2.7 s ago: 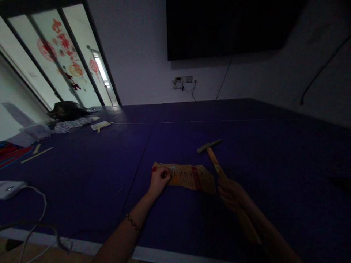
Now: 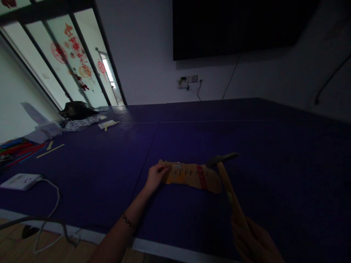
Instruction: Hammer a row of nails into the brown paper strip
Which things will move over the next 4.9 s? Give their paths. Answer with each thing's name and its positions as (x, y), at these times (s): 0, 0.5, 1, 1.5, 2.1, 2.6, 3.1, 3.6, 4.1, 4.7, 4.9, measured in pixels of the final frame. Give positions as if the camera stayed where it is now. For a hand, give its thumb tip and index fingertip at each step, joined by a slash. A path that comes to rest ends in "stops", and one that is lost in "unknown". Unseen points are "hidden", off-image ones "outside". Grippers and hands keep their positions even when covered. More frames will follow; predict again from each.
wooden-handled hammer: hidden hidden (220, 200) (187, 195) (184, 195) (220, 183) (246, 174) (257, 176) (259, 178) (255, 174) (253, 171)
left hand: (166, 169)/(168, 170) (170, 173)/(172, 175) (170, 175)/(172, 176) (171, 174)/(173, 175) (171, 175)/(173, 175) (171, 176)/(172, 171) (172, 175)/(168, 164) (171, 177)/(165, 163) (171, 176)/(162, 161) (192, 203)/(193, 204) (192, 203)/(192, 205)

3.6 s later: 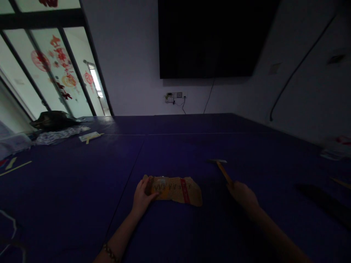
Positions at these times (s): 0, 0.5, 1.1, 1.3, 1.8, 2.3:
left hand: (156, 192)/(151, 177) (156, 191)/(148, 175) (176, 220)/(177, 220) (176, 219)/(177, 221) (171, 212)/(176, 210) (167, 205)/(171, 202)
right hand: (228, 185)/(232, 192) (228, 185)/(234, 190) (227, 184)/(232, 190) (223, 181)/(227, 182) (199, 181)/(193, 179) (199, 182)/(195, 187)

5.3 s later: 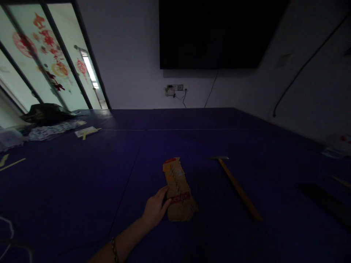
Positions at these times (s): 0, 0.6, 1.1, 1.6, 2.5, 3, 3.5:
wooden-handled hammer: (235, 184) (235, 184) (235, 184) (235, 184) (235, 184) (233, 186) (228, 182)
brown paper strip with red bands: (178, 188) (178, 188) (178, 188) (178, 189) (210, 189) (213, 189) hidden
left hand: (169, 199)/(169, 189) (169, 199)/(169, 189) (167, 199)/(166, 189) (169, 205)/(166, 201) (208, 207)/(199, 198) (210, 208)/(201, 198) unknown

